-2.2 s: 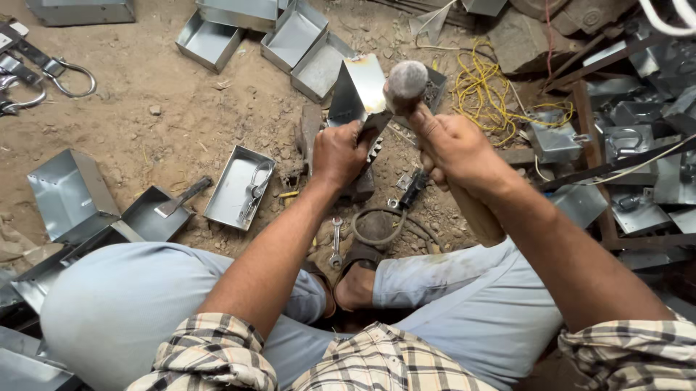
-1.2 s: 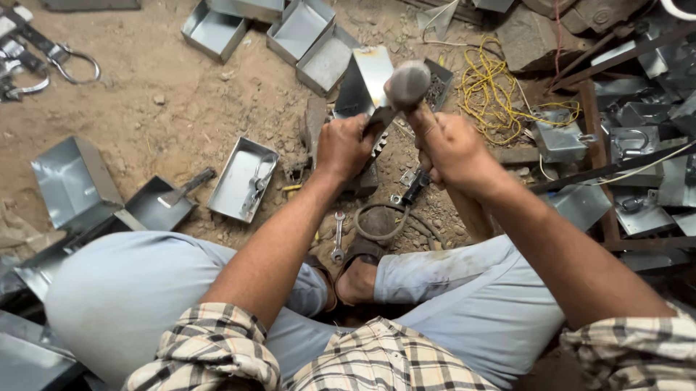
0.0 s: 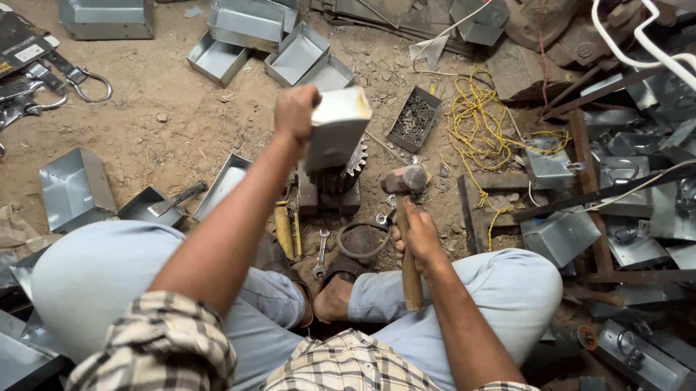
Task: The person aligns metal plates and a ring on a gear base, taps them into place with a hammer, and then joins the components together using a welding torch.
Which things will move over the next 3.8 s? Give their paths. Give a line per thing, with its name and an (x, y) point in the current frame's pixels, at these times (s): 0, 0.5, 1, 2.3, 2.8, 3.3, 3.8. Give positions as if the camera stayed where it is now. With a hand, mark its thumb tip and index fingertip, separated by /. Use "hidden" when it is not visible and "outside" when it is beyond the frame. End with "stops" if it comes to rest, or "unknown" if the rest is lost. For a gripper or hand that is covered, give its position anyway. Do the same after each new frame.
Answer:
open sheet metal box: (337, 125) (321, 137) (321, 137) (324, 136) (326, 140) (327, 135) (348, 109)
wooden-handled hammer: (408, 223) (432, 185) (386, 173) (399, 143) (396, 153) (413, 213) (412, 234)
left hand: (316, 95)/(311, 106) (319, 88)/(314, 95) (322, 90)/(324, 99) (326, 92)/(326, 102) (326, 93)/(328, 104) (334, 126)/(347, 101) (350, 141)/(343, 136)
right hand: (409, 198)/(396, 221) (444, 168)/(418, 192) (371, 147)/(369, 178) (391, 115)/(388, 153) (396, 127)/(385, 164) (415, 190)/(401, 214) (416, 210)/(403, 230)

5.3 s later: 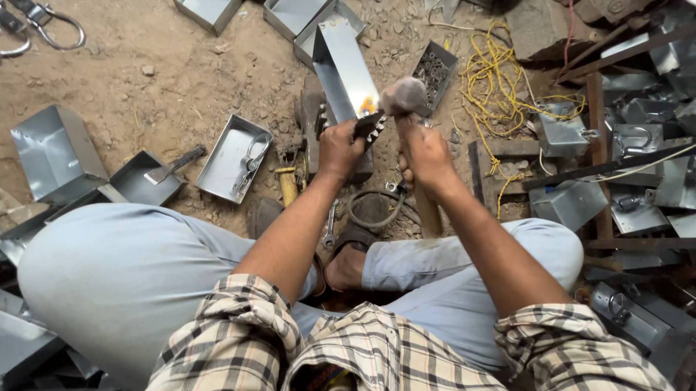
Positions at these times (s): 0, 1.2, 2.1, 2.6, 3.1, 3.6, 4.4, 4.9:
open sheet metal box: (346, 74) (342, 78) (341, 75) (342, 71) (343, 73) (319, 74) (342, 65) (334, 84)
wooden-handled hammer: (414, 141) (403, 151) (394, 156) (397, 143) (397, 146) (382, 146) (445, 190) (438, 179)
left hand: (362, 134)/(364, 125) (367, 127)/(364, 130) (366, 128)/(363, 127) (365, 126)/(364, 126) (367, 127)/(362, 132) (339, 136)/(335, 129) (355, 117)/(344, 111) (349, 131)/(346, 135)
right hand: (407, 122)/(404, 151) (393, 127)/(391, 155) (377, 133)/(384, 160) (389, 122)/(387, 152) (384, 125)/(385, 153) (369, 152)/(367, 155) (416, 167)/(409, 187) (419, 161)/(416, 170)

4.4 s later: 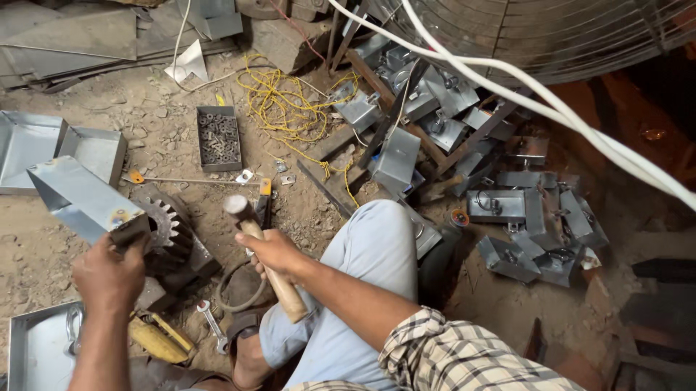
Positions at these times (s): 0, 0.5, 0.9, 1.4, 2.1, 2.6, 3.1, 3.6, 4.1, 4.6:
open sheet metal box: (87, 201) (94, 221) (94, 220) (97, 246) (96, 240) (111, 236) (97, 253) stops
wooden-handled hammer: (261, 250) (243, 240) (249, 244) (273, 224) (249, 249) (201, 329) stops
steel shackle ring with sleeve: (74, 331) (74, 331) (74, 331) (74, 331) (74, 331) (74, 331) (74, 331) (74, 331) (72, 348) (70, 365)
left hand: (140, 237)/(126, 237) (146, 250)/(148, 255) (140, 253)/(143, 245) (90, 286)/(51, 283) (100, 273)/(98, 265) (114, 260)/(85, 248) (48, 343)/(25, 319) outside (92, 334)/(70, 319) (75, 318)/(53, 351)
right hand: (237, 238)/(248, 254) (247, 223)/(252, 230) (263, 221)/(266, 225) (299, 200)/(292, 199) (306, 231)/(297, 203) (247, 241)/(249, 218) (245, 225)/(245, 204) (236, 233)/(235, 212) stops

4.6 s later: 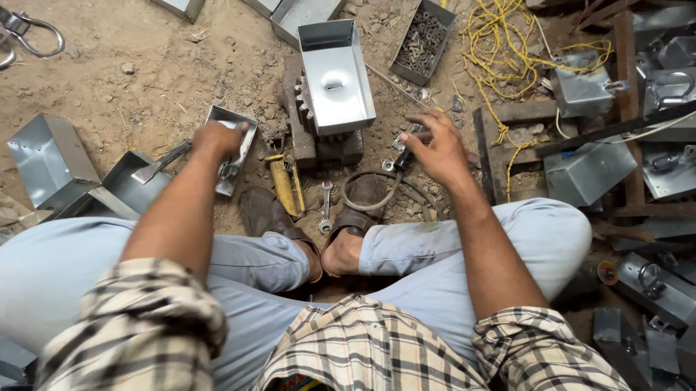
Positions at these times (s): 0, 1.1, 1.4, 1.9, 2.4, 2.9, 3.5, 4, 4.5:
open sheet metal box: (336, 78) (336, 78) (336, 78) (332, 79) (329, 83) (311, 90) stops
wooden-handled hammer: (431, 195) (431, 195) (431, 195) (431, 195) (431, 195) (442, 179) (447, 172) (459, 146) (359, 87)
steel shackle ring with sleeve: (231, 161) (335, 152) (326, 137) (270, 63) (300, 47) (296, 57) (293, 58) (295, 61) (304, 66)
left hand: (249, 129)/(225, 143) (306, 109)/(331, 133) (301, 95)/(320, 119) (216, 22)/(248, 41) (272, 7)/(287, 26) (271, 24)/(283, 34) (278, 26)/(273, 39) (286, 34)/(269, 44) (296, 40)/(288, 38)
right hand: (404, 137)/(411, 118) (371, 180)/(358, 173) (361, 165)/(357, 145) (315, 129)/(322, 110) (352, 117)/(352, 111) (376, 82)/(377, 64) (447, 159)/(467, 158) (452, 144)/(450, 150) (392, 97)/(386, 120)

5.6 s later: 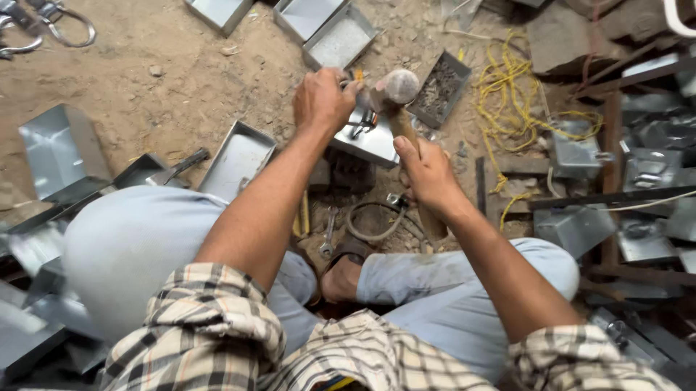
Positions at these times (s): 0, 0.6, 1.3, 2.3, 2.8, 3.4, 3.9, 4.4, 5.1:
wooden-handled hammer: (408, 139) (447, 104) (426, 108) (402, 135) (395, 142) (453, 177) stops
steel shackle ring with sleeve: (357, 106) (355, 105) (355, 109) (353, 112) (353, 112) (367, 121) (371, 122) (342, 105) (341, 108)
left hand: (356, 87)/(349, 87) (354, 84)/(341, 83) (353, 88)/(339, 92) (354, 93)/(339, 88) (354, 92)/(341, 90) (407, 152)/(387, 126) (396, 148)/(380, 151) (316, 91)/(319, 64) (312, 90)/(310, 66)
right hand: (407, 137)/(408, 160) (455, 110)/(441, 136) (420, 129)/(414, 150) (394, 138)/(398, 166) (392, 141)/(397, 164) (456, 173)/(442, 190) stops

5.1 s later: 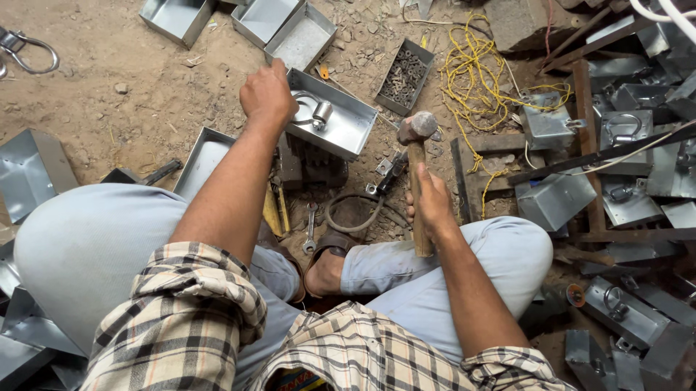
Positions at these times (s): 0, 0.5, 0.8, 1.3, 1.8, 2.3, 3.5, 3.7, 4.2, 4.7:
open sheet metal box: (333, 114) (333, 114) (333, 114) (322, 104) (311, 92) (312, 85) (302, 119) (299, 123) (300, 118) (303, 115)
wooden-handled hammer: (419, 171) (423, 168) (425, 169) (426, 168) (442, 199) (441, 194) (361, 117) (351, 132) (347, 126) (348, 125)
steel shackle ring with sleeve: (310, 111) (323, 113) (332, 114) (324, 104) (322, 96) (320, 86) (322, 127) (322, 131) (321, 126) (322, 123)
left hand: (280, 96)/(275, 73) (315, 94)/(319, 69) (359, 131)/(356, 102) (349, 120)/(354, 96) (281, 68)/(291, 49) (343, 127)/(348, 108) (334, 162)/(344, 132) stops
right hand: (423, 162)/(410, 183) (429, 161)/(414, 182) (430, 161)/(415, 183) (420, 164)/(416, 173) (433, 197)/(436, 199) (434, 191)/(440, 188) (356, 121)/(361, 147) (346, 132)/(352, 154) (345, 128)/(352, 152) (344, 123)/(351, 148)

